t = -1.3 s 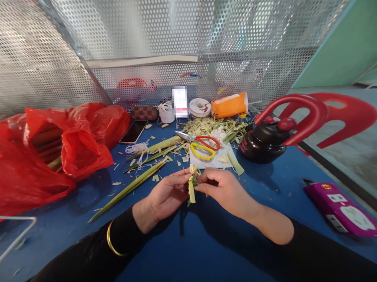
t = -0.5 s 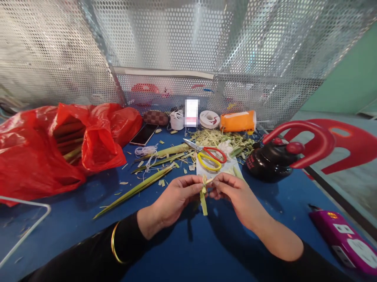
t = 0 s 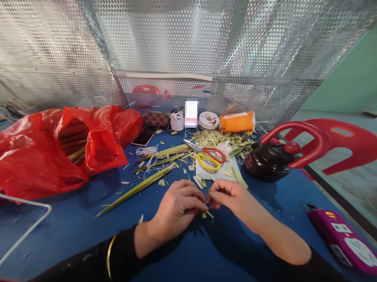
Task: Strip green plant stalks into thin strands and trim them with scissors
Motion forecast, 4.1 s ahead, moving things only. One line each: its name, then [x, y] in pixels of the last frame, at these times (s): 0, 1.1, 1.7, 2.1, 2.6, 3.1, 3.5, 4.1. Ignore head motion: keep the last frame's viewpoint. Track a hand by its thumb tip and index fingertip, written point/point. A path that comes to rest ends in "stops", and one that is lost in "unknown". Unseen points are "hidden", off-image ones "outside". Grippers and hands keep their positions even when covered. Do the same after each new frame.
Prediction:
small woven green leaf piece: [207, 205] [201, 212] [200, 216] [193, 222] [193, 227] stops
left hand: [202, 207]/[211, 213] [200, 217]/[201, 212] [195, 212]/[197, 217] [188, 211]/[190, 215] [192, 215]/[190, 220] [195, 219]/[194, 224] [195, 224]/[197, 230] [197, 220]/[195, 228]
right hand: [208, 194]/[212, 199] [202, 208]/[207, 215] [200, 205]/[205, 214] [200, 208]/[205, 219] [199, 212]/[202, 222] [196, 214]/[200, 218] [192, 207]/[195, 206] [199, 211]/[199, 213]

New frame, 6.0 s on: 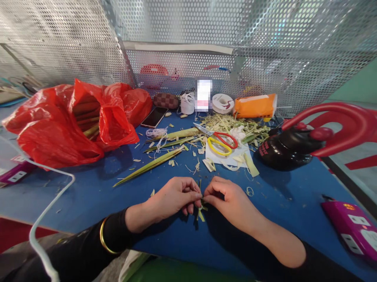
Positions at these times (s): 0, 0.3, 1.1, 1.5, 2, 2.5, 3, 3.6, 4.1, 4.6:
small woven green leaf piece: [200, 206] [200, 204] [200, 198] [202, 200] [201, 198] [198, 194] stops
left hand: [204, 197]/[200, 197] [205, 195]/[199, 196] [194, 197]/[199, 201] [201, 202]/[201, 202] [197, 197]/[200, 199] [189, 199]/[188, 205] [196, 196]/[191, 198] [196, 193]/[193, 196] [199, 193]/[194, 193] [199, 197]/[202, 202]
right hand: [206, 196]/[208, 203] [205, 199]/[208, 206] [207, 194]/[200, 188] [205, 195]/[196, 194] [210, 191]/[209, 198] [210, 191]/[215, 197] [201, 192]/[207, 200] [201, 191]/[210, 200] [202, 193]/[207, 200] [202, 192]/[204, 200]

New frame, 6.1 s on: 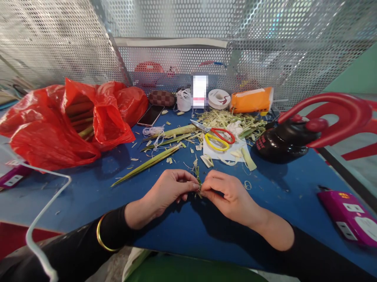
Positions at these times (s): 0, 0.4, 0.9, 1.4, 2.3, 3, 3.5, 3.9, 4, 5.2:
small woven green leaf piece: [199, 188] [197, 186] [199, 188] [200, 187] [195, 188] [192, 188] [201, 169] [198, 176] [197, 177] [192, 168]
left hand: [200, 187]/[198, 187] [194, 189]/[196, 191] [198, 191]/[196, 191] [196, 190]/[197, 191] [196, 185]/[189, 188] [195, 178]/[188, 181] [199, 166]/[202, 166] [201, 175]/[200, 175] [202, 174]/[201, 176] [194, 163]/[192, 163]
right hand: [204, 190]/[202, 195] [204, 185]/[196, 182] [203, 184]/[195, 179] [206, 183]/[200, 188] [197, 182]/[202, 187] [195, 191]/[194, 184] [200, 158]/[201, 163] [199, 162]/[201, 168] [200, 163]/[200, 168] [218, 140]/[214, 132]

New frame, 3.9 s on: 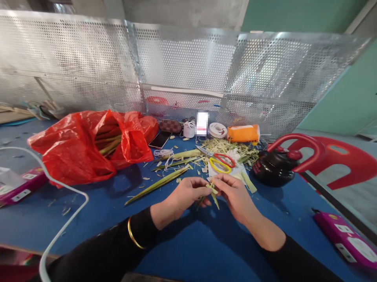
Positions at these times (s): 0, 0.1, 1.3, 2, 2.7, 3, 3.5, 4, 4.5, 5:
small woven green leaf piece: [211, 192] [211, 194] [204, 186] [196, 174] [201, 179] [201, 179] [201, 179] [198, 172] stops
scissors with red and yellow handles: [217, 160] [217, 160] [211, 159] [236, 189] [232, 194] [231, 194] [231, 194] [239, 196] [237, 200] [237, 199]
left hand: [216, 190]/[213, 192] [216, 190]/[214, 193] [207, 181]/[204, 182] [196, 168]/[193, 169] [203, 175]/[202, 175] [203, 175]/[201, 175] [202, 174]/[200, 174] [196, 166]/[194, 166] stops
right hand: [213, 179]/[214, 185] [213, 180]/[213, 186] [222, 164]/[218, 157] [230, 202]/[226, 180] [223, 200]/[217, 185] [222, 199]/[219, 185] [221, 198]/[219, 186] [245, 193]/[222, 193] [242, 190]/[220, 198] [240, 192]/[221, 198]

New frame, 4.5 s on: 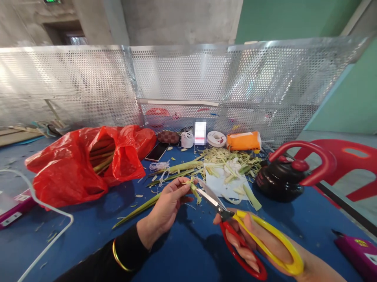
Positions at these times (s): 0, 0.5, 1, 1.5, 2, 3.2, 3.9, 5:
small woven green leaf piece: [193, 190] [194, 189] [189, 189] [184, 185] [187, 189] [197, 194] [189, 185] [187, 190]
scissors with red and yellow handles: [237, 224] [236, 223] [239, 222] [238, 227] [239, 227] [238, 224] [242, 223] [241, 232]
left hand: [192, 184]/[190, 184] [193, 184]/[190, 184] [187, 183]/[190, 181] [183, 180]/[190, 181] [186, 183]/[192, 183] [195, 188]/[195, 187] [186, 181]/[186, 178] [185, 184]/[189, 186]
right hand: [240, 213]/[218, 221] [238, 215]/[219, 221] [240, 209]/[221, 216] [242, 211]/[221, 226] [242, 209]/[220, 225] [232, 209]/[219, 218] [245, 202]/[221, 222] [239, 207]/[218, 234]

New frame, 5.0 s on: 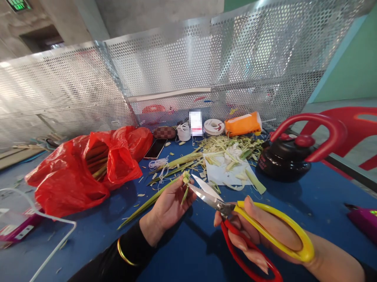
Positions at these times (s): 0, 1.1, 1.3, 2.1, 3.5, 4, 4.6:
scissors with red and yellow handles: [242, 221] [242, 219] [241, 218] [237, 216] [234, 220] [234, 218] [246, 198]
left hand: [184, 179]/[188, 179] [182, 179]/[187, 182] [183, 179]/[187, 182] [185, 180]/[188, 178] [189, 184]/[188, 179] [188, 183]/[188, 179] [187, 181]/[189, 180]
right hand: [238, 196]/[219, 225] [244, 198]/[219, 222] [239, 196]/[219, 219] [224, 219]/[221, 197] [223, 223]/[217, 199] [223, 221]/[215, 200] [233, 199]/[232, 181]

